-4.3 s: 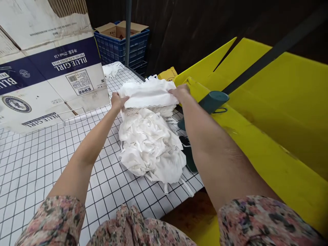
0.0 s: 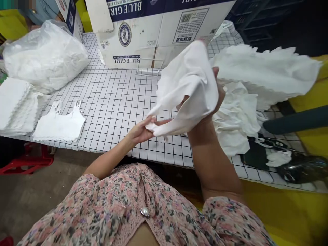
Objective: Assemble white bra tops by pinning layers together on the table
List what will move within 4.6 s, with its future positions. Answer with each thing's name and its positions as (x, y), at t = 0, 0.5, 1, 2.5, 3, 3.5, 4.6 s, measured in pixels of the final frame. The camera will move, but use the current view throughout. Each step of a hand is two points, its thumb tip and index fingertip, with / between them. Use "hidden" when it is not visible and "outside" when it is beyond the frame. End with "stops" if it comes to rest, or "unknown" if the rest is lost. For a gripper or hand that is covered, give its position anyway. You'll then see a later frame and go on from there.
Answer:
white bra top with thin straps: (187, 92) (166, 109) (169, 102) (168, 63) (149, 78) (153, 82) (147, 131)
left hand: (152, 113)/(154, 121) (158, 105)/(155, 101) (151, 105)/(141, 114) (87, 25)/(99, 57) (123, 12)/(122, 47) (121, 63)/(108, 77) (133, 124)/(132, 122)
right hand: (200, 68)/(170, 76) (160, 92)/(146, 86) (184, 73)/(187, 75) (214, 35)/(211, 57) (175, 84)/(175, 84) (188, 86)/(201, 83) (142, 110)/(146, 113)

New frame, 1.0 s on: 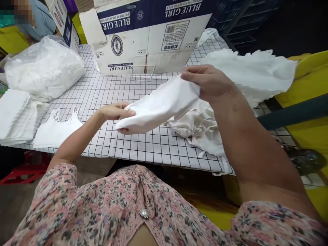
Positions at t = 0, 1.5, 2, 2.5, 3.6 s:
white bra top with thin straps: (160, 106) (153, 73) (137, 86) (143, 89) (143, 134)
left hand: (142, 110)/(135, 118) (79, 47)/(92, 70) (109, 34)/(112, 61) (112, 74)/(101, 86) (130, 128)/(129, 126)
right hand: (172, 79)/(175, 80) (188, 49)/(190, 65) (158, 91)/(161, 90) (175, 91)/(186, 87) (136, 114)/(141, 117)

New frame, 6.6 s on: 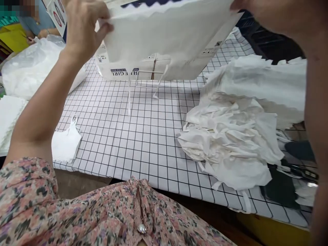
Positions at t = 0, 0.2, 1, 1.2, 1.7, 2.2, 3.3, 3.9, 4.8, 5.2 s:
white bra top with thin straps: (167, 31) (159, 71) (144, 154) (145, 155) (148, 158) (146, 157) (152, 160) (156, 167) stops

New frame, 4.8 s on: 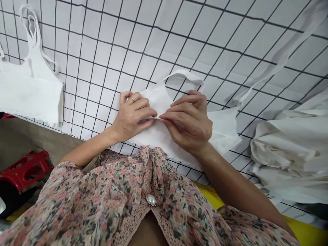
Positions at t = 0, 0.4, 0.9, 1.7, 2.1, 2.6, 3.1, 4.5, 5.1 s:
left hand: (155, 116)/(152, 118) (154, 115)/(152, 119) (154, 114)/(151, 117) (156, 114)/(152, 117) (155, 113)/(151, 118) (156, 113)/(151, 118) (157, 114)/(151, 119) (153, 109)/(147, 109) (145, 123)/(155, 105)
right hand: (160, 117)/(158, 121) (163, 115)/(162, 121) (155, 115)/(156, 118) (158, 115)/(159, 117) (157, 115)/(159, 116) (158, 115)/(160, 116) (158, 115)/(159, 117) (190, 11)/(189, 50) (163, 133)/(183, 105)

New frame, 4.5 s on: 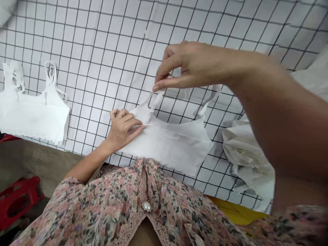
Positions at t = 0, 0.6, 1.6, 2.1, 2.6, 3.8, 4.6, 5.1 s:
white bra top with thin straps: (164, 142) (161, 139) (155, 138) (156, 135) (155, 134) (171, 145) (171, 141) (163, 140)
left hand: (145, 126)/(140, 126) (140, 137)/(146, 122) (185, 125)/(192, 123) (178, 136)/(194, 123) (179, 134)/(193, 123) (216, 147)/(208, 145) (189, 132)/(184, 126) (176, 133)/(173, 134)
right hand: (157, 69)/(164, 85) (155, 145)/(164, 121) (217, 77)/(223, 76) (202, 104)/(199, 101) unknown

